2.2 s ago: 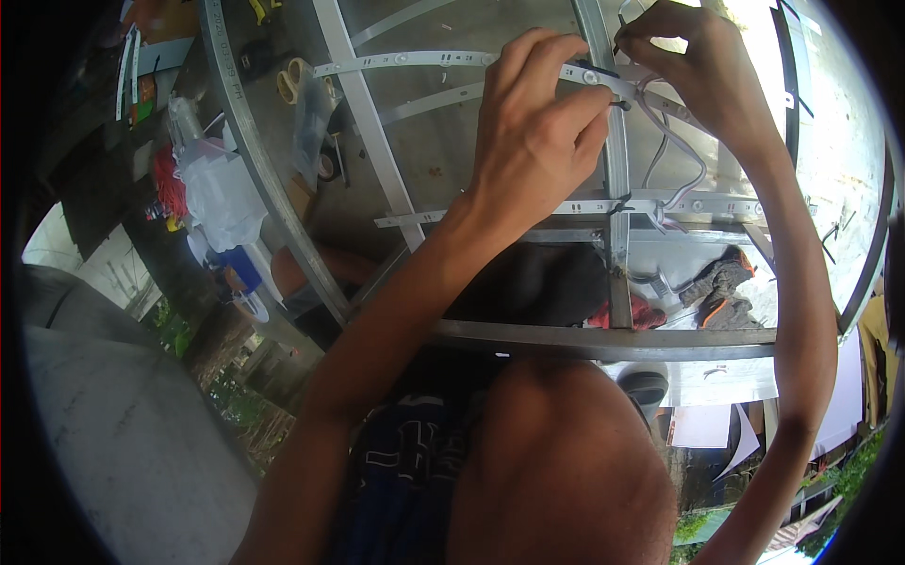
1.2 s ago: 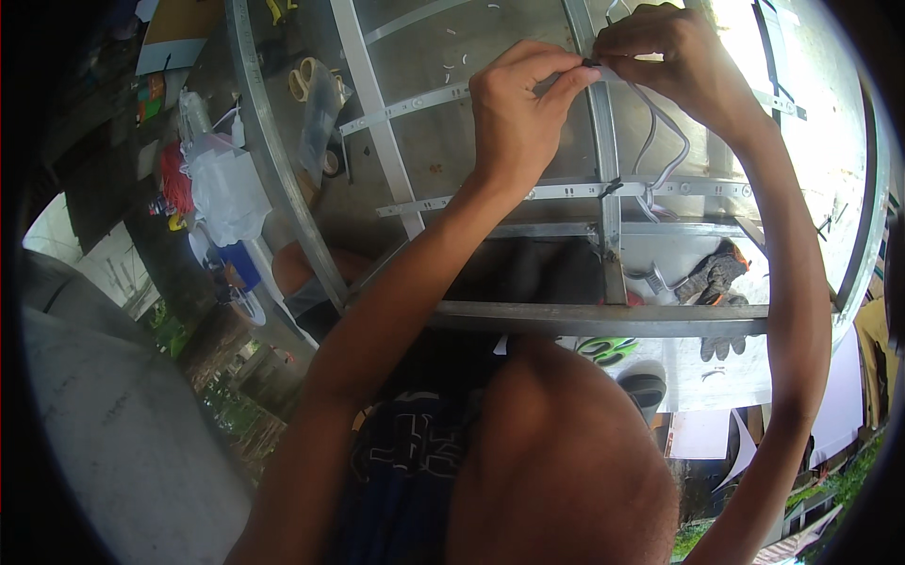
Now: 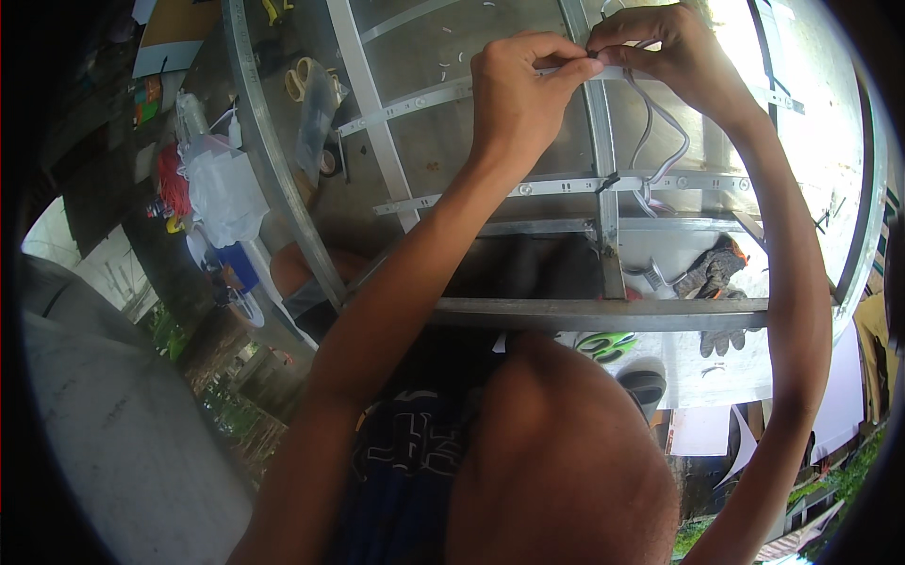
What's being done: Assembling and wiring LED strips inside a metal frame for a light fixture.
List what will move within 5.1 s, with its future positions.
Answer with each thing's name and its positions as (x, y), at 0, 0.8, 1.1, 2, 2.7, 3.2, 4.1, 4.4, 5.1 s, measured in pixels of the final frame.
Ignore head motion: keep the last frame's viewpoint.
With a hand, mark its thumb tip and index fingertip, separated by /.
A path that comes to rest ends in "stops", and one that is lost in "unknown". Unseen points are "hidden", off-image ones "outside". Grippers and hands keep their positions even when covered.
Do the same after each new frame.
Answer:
white LED strip: (602, 71) (608, 71) (605, 72) (586, 71) (581, 66) (579, 64) (579, 62) (586, 58) (592, 61)
left hand: (595, 68)/(585, 59) (598, 68)/(591, 57) (595, 68)/(588, 56) (578, 84)/(576, 62) (568, 74)/(572, 55) (572, 76)/(579, 55) (584, 72)/(585, 51) (582, 58)/(585, 36) (589, 56)/(591, 37)
right hand: (613, 60)/(600, 43) (621, 60)/(603, 42) (627, 60)/(610, 46) (643, 55)/(633, 47) (642, 67)/(625, 56) (627, 62)/(618, 50) (621, 61)/(619, 47) (618, 53)/(612, 39) (620, 56)/(611, 38)

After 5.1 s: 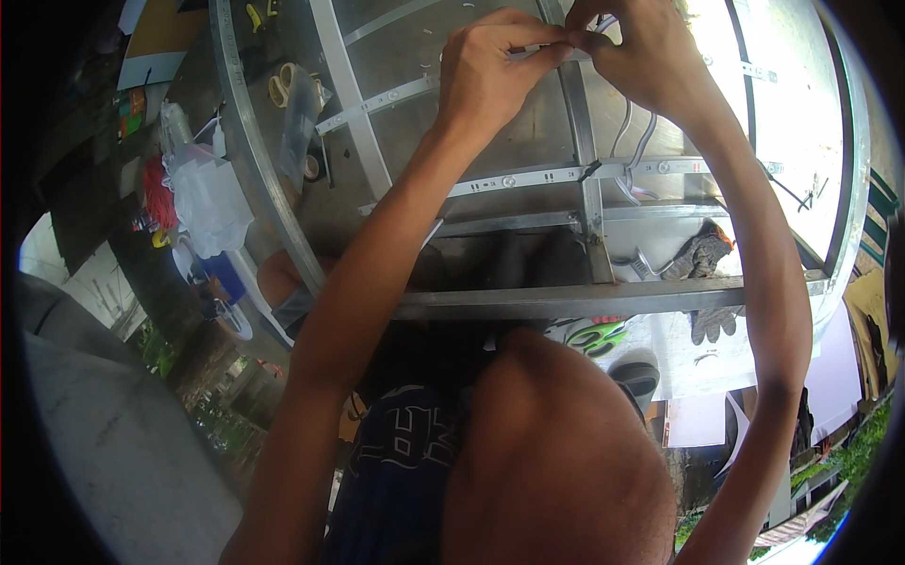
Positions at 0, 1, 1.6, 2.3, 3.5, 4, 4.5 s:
left hand: (566, 49)/(568, 31) (563, 54)/(568, 40) (561, 54)/(564, 39) (570, 46)/(566, 33) (559, 35)/(546, 46) (560, 26)/(549, 38) (556, 27)/(545, 36)
right hand: (596, 48)/(587, 31) (597, 48)/(588, 32) (591, 49)/(580, 30) (588, 52)/(582, 35) (595, 59)/(588, 43) (586, 61)/(583, 48) (587, 63)/(584, 51)

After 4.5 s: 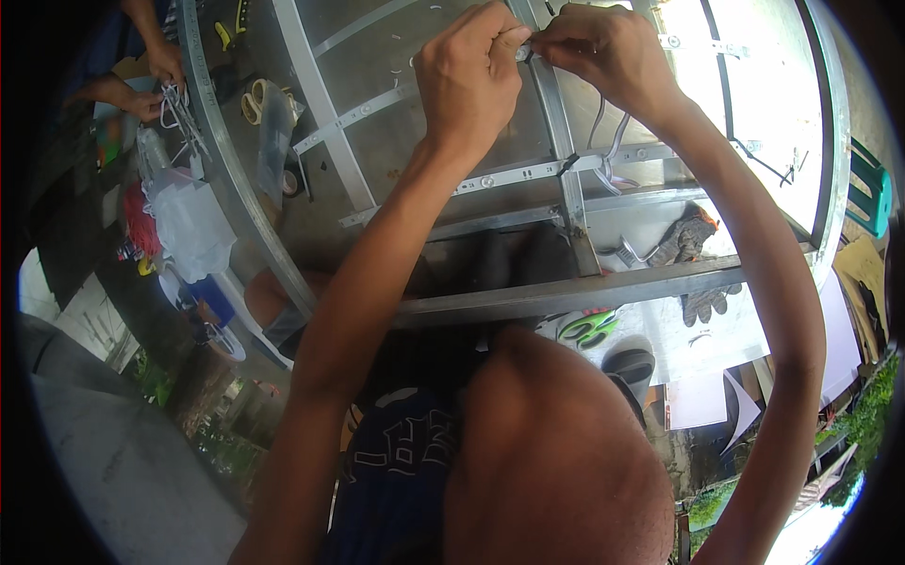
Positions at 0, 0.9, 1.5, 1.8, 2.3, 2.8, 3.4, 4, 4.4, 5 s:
white LED strip: (526, 52) (529, 51) (528, 48) (539, 46) (524, 52) (559, 67) (590, 66) (596, 74) (575, 77) (550, 75)
clear plastic bag of zip ties: (274, 140) (274, 140) (274, 140) (274, 140) (274, 140) (274, 140) (287, 156) (295, 118) stops
left hand: (525, 24)/(514, 34) (528, 28)/(514, 38) (525, 52)/(514, 35) (536, 45)/(525, 36) (440, 57)/(420, 19) (194, 181)/(185, 175) (314, 198)/(306, 190) (293, 148)/(293, 139) (283, 152)/(285, 145) (254, 180)/(262, 170)
right hand: (558, 57)/(554, 45) (564, 62)/(556, 37) (648, 39)/(636, 15) (741, 62)/(731, 35) (742, 56)/(738, 44) (742, 62)/(739, 50) (762, 70)/(755, 60) (768, 75)/(770, 67) (756, 70)/(755, 60) (760, 79)/(756, 69)

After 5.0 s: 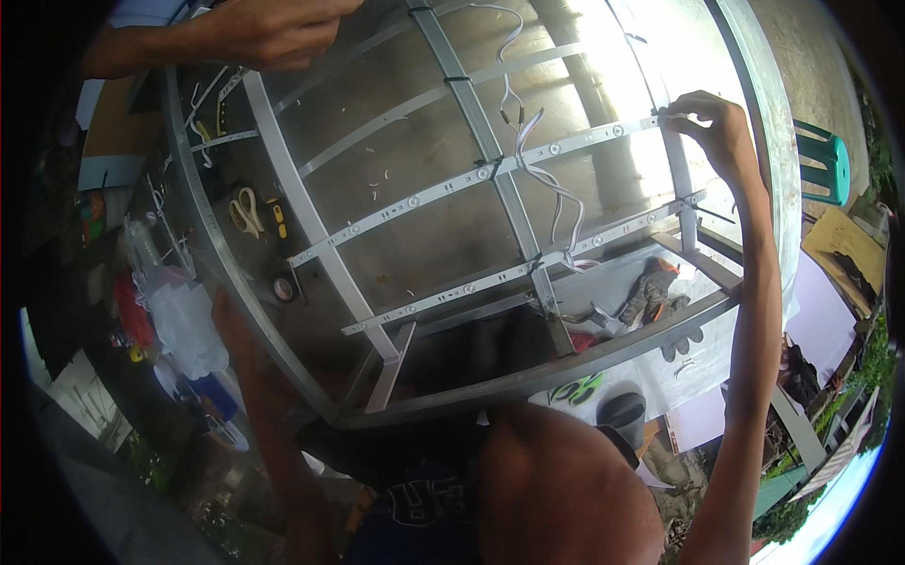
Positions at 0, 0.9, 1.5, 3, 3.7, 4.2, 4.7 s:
white LED strip: (491, 169) (443, 169) (447, 154) (441, 165) (445, 162) (434, 161) (432, 165)
black zip tie: hidden (638, 208) (614, 126) (638, 99) (633, 108) (628, 105) (625, 103)
clear plastic bag of zip ties: (269, 236) (271, 270) stops
left hand: (234, 294)/(240, 284) (604, 258)/(604, 264) (614, 145)/(610, 140) (638, 101)/(634, 87) (638, 87)/(631, 95) (633, 87)/(624, 90) (632, 86)/(618, 84)
right hand: (678, 121)/(674, 113) (640, 115)/(644, 100) (624, 108)/(635, 79) (641, 109)/(631, 102) (641, 113)/(637, 109) (633, 116)/(634, 104) (635, 110)/(635, 93)

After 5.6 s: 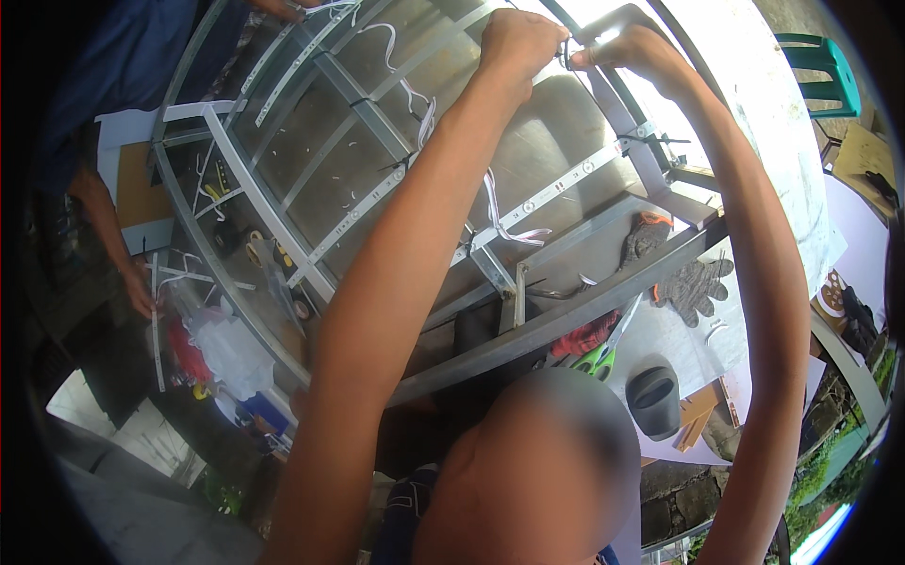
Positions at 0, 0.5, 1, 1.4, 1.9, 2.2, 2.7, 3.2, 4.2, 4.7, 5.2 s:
white LED strip: (399, 175) (396, 177) (391, 183) (515, 90) (486, 106) (483, 109) (527, 85) stops
left hand: (562, 36)/(559, 39) (566, 38)/(562, 46) (561, 36)/(545, 32) (571, 24)/(570, 17) (565, 13)/(572, 8) (568, 11)/(573, 8) (570, 11)/(572, 9) outside (575, 11)/(581, 20) (581, 11)/(592, 17) (580, 4)/(589, 9)
right hand: (577, 61)/(586, 40) (580, 62)/(590, 46) (583, 63)/(589, 50) (589, 50)/(589, 51) (590, 53)/(589, 42) (591, 58)/(592, 41) (582, 40)/(572, 37) (587, 36)/(582, 37) (585, 52)/(590, 43) (600, 45)/(578, 45) (595, 51)/(575, 44)

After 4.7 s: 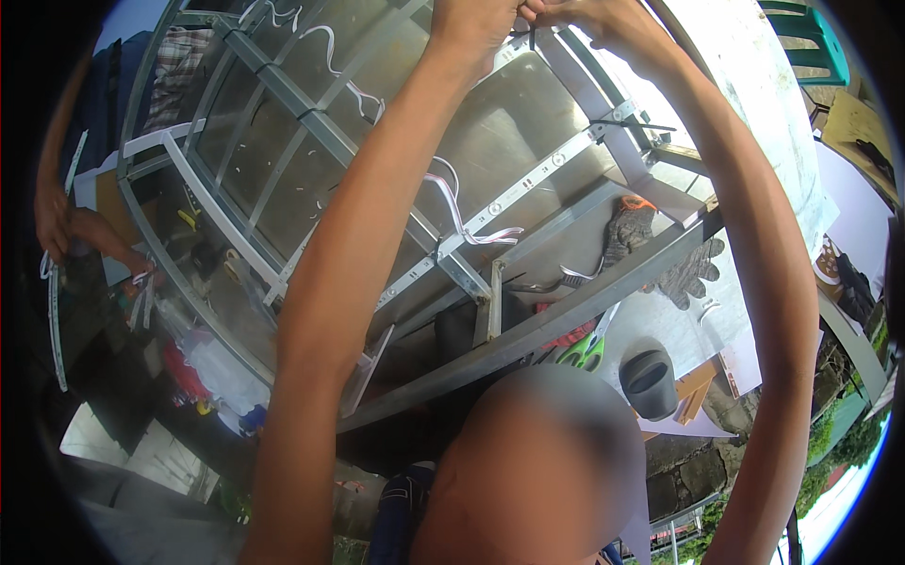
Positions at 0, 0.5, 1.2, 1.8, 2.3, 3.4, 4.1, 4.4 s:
clear plastic bag of zip ties: hidden hidden hidden hidden hidden (276, 296) (254, 311) (254, 308)
left hand: outside outside outside outside (418, 27)/(414, 17) (289, 352)/(289, 342) (250, 371)/(239, 357) (263, 376)/(251, 364)
right hand: (564, 19)/(539, 20) (557, 26)/(535, 19) (566, 19)/(533, 13) (565, 19)/(540, 16) (588, 42)/(581, 17) (494, 201)/(500, 172) (499, 195)/(515, 183) (492, 191)/(508, 182)

